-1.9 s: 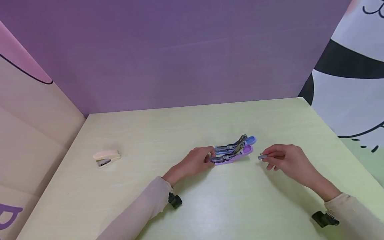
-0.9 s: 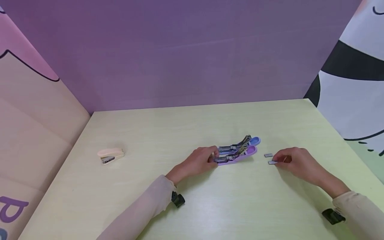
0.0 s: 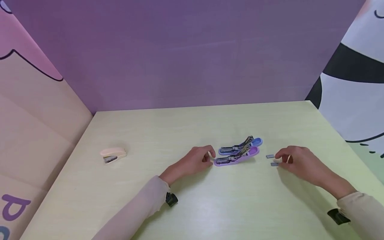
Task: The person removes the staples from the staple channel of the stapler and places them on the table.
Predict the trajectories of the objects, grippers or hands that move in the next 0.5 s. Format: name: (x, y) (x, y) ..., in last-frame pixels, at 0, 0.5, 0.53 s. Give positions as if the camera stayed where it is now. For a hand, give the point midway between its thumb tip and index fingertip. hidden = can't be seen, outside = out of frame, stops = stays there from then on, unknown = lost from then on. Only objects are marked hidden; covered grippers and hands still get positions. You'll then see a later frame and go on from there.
left hand: (219, 159) (195, 154) (195, 154)
right hand: (281, 160) (264, 141) (264, 141)

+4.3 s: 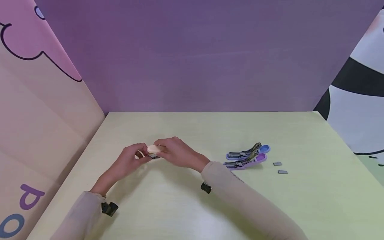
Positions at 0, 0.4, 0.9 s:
cream mini stapler: (154, 151) (170, 154) (187, 160)
left hand: (159, 157) (173, 159) (189, 165)
right hand: (165, 151) (180, 154) (196, 160)

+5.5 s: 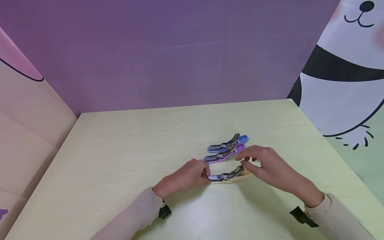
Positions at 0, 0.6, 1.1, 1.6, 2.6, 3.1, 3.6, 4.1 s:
cream mini stapler: (229, 177) (217, 179) (218, 178) (232, 167) (233, 165) (215, 178) (225, 174) (229, 173)
silver staple strip: hidden hidden hidden hidden hidden (214, 173) (240, 166) (262, 166)
right hand: (244, 161) (225, 176) (227, 177) (226, 178) (220, 176) (224, 168) (244, 167) (266, 166)

